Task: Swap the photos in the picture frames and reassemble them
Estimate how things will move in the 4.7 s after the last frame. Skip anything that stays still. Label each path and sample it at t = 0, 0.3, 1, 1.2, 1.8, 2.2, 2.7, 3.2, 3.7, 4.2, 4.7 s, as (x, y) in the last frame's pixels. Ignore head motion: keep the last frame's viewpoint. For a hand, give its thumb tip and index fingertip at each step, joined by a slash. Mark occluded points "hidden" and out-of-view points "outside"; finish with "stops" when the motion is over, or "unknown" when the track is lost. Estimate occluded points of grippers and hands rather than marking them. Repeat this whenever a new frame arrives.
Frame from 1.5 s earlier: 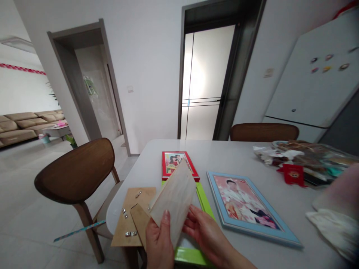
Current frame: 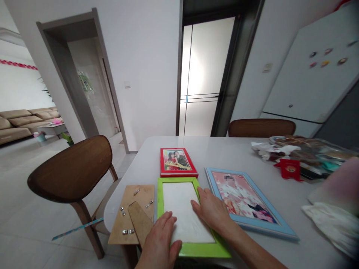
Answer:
brown backing board with stand: (134, 214) (138, 212) (152, 195) (175, 197) (184, 212) stops
left hand: (173, 242)/(176, 219) (130, 247)/(136, 216) (150, 224)/(149, 194) (173, 230)/(168, 193) (178, 232)/(181, 215) (189, 263)/(181, 235) (187, 263)/(179, 238) (187, 264)/(179, 248) (185, 267)/(179, 248) stops
right hand: (196, 200)/(198, 194) (177, 212)/(175, 200) (183, 228)/(173, 203) (202, 224)/(193, 203) (204, 239)/(196, 222) (203, 203)/(198, 206) (204, 209)/(200, 214) (190, 237)/(188, 239) (198, 249)/(187, 244) (183, 223)/(175, 218) (173, 221)/(169, 216)

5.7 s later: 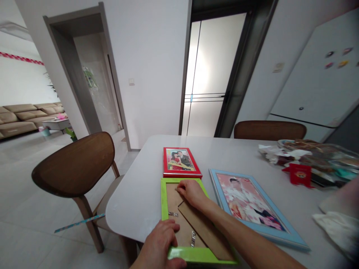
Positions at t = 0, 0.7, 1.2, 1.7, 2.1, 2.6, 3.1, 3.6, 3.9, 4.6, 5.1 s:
lime green picture frame: (191, 217) (191, 217) (225, 194) (256, 197) (247, 189) stops
photo of woman in pale gown: hidden hidden hidden (255, 195) (246, 187) stops
brown backing board with stand: (190, 214) (190, 214) (216, 191) hidden hidden hidden hidden hidden hidden hidden hidden
red picture frame: (181, 161) (181, 161) (181, 161) (181, 161) (181, 161) (183, 165) (192, 203) (188, 220) stops
photo of couple in red dress and dark suit: (181, 160) (181, 160) (181, 160) (181, 160) (181, 160) (182, 164) (189, 198) hidden hidden hidden hidden
left hand: outside/(178, 253) (190, 268)/(189, 244) (235, 242)/(209, 211) (241, 222)/(232, 197) (231, 214)/(229, 191) (177, 185)/(181, 177) (192, 214)/(181, 187) (169, 212)/(165, 192) (161, 218)/(155, 198) (164, 219)/(159, 199) (163, 218)/(159, 199)
right hand: (179, 189)/(178, 192) (199, 183)/(196, 184) (218, 207)/(207, 204) (278, 197)/(274, 187) (269, 190)/(264, 184) (210, 185)/(208, 175) (216, 200)/(211, 176) (171, 265)/(161, 239) (163, 259)/(156, 242) (200, 204)/(195, 206) (167, 206)/(166, 209)

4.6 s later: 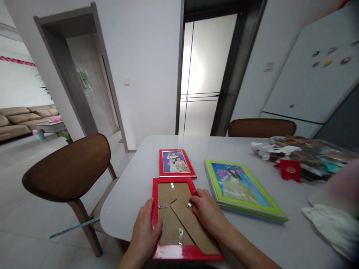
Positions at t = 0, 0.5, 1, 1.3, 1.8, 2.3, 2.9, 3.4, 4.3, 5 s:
red picture frame: (181, 215) (181, 215) (181, 215) (181, 215) (181, 215) (181, 215) (184, 216) (188, 215) (188, 217) (187, 217)
photo of couple in red dress and dark suit: hidden hidden hidden hidden hidden hidden hidden (184, 210) (151, 214) (153, 201)
brown backing board with stand: (180, 213) (180, 213) (180, 213) (180, 213) (180, 214) (173, 209) (129, 216) (124, 218) stops
left hand: (158, 219)/(154, 199) (157, 218)/(154, 200) (157, 220)/(153, 200) (157, 219)/(154, 200) (157, 219)/(155, 200) (159, 210)/(159, 203) (117, 210)/(116, 208) (207, 257)/(198, 215) (131, 234)/(131, 219) (148, 229)/(157, 206)
right hand: (194, 203)/(189, 205) (162, 206)/(161, 209) (171, 191)/(168, 188) (176, 206)/(169, 199) (180, 228)/(174, 216) (180, 217)/(173, 203) (204, 211)/(200, 196) (204, 206)/(205, 184) (208, 212)/(205, 201) (166, 194)/(171, 178)

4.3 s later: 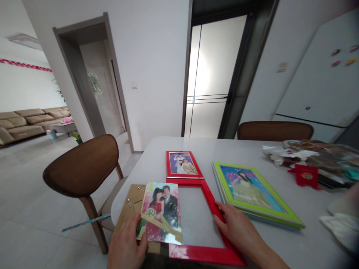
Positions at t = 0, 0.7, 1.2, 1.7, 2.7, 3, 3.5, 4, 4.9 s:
photo of couple in red dress and dark suit: (161, 212) (164, 200) (201, 210) (197, 213) (196, 215) (196, 215) hidden hidden hidden
brown backing board with stand: (135, 211) (135, 211) (135, 211) (135, 211) (141, 209) (186, 212) (194, 213) stops
left hand: (142, 230)/(141, 216) (158, 226)/(167, 205) (176, 217)/(169, 198) (182, 247)/(186, 223) (126, 230)/(130, 214) (174, 236)/(175, 216) (185, 240)/(187, 227) (197, 263)/(189, 233) (192, 264)/(188, 245)
right hand: (217, 214)/(215, 204) (176, 193)/(180, 178) (209, 198)/(205, 187) (205, 197)/(196, 190) (150, 239)/(148, 211) (210, 241)/(199, 220) (218, 244)/(208, 224) (212, 212)/(206, 211) (209, 227)/(199, 219)

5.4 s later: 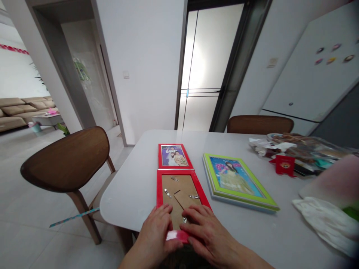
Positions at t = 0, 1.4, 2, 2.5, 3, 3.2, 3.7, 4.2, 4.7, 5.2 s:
red picture frame: (182, 204) (182, 204) (183, 204) (200, 179) (241, 173) (241, 174) (239, 176) stops
photo of couple in red dress and dark suit: hidden hidden hidden (202, 178) (240, 170) (239, 172) stops
small red picture frame: (174, 156) (174, 156) (174, 156) (174, 156) (174, 156) (174, 156) (175, 161) (174, 206) (173, 197) (176, 202)
purple wedding photo: (174, 155) (174, 155) (174, 155) (174, 155) (174, 155) (174, 155) (174, 160) (174, 203) hidden hidden
left hand: (181, 247)/(174, 232) (178, 254)/(174, 233) (179, 228)/(181, 225) unknown
right hand: (191, 238)/(181, 235) (173, 182)/(171, 183) (185, 171)/(182, 175) (204, 192)/(192, 191) (253, 169)/(249, 164) (254, 172)/(252, 167) (201, 190)/(196, 177) (200, 195)/(197, 181) (178, 220)/(173, 199) (185, 223)/(173, 219)

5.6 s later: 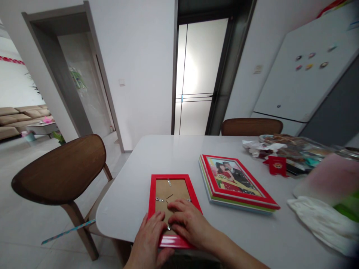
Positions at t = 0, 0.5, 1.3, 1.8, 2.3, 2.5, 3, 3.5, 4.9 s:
purple wedding photo: hidden hidden hidden hidden hidden hidden (178, 208) (179, 203) (149, 208)
brown backing board with stand: (173, 205) (173, 205) (173, 205) (173, 205) (174, 207) (167, 203) (129, 211) (121, 213) (121, 213)
left hand: (170, 249)/(169, 228) (168, 250)/(168, 237) (169, 254)/(167, 238) (170, 255)/(168, 239) (168, 240)/(164, 214) (155, 210)/(151, 197) (116, 209)/(115, 202) (181, 236)/(176, 205) (143, 237)/(146, 214)
right hand: (176, 224)/(168, 222) (189, 199)/(183, 200) (159, 193)/(160, 194) (167, 192)/(164, 186) (181, 211)/(175, 200) (175, 210)/(170, 196) (199, 207)/(196, 194) (197, 199)/(199, 184) (170, 207)/(169, 188)

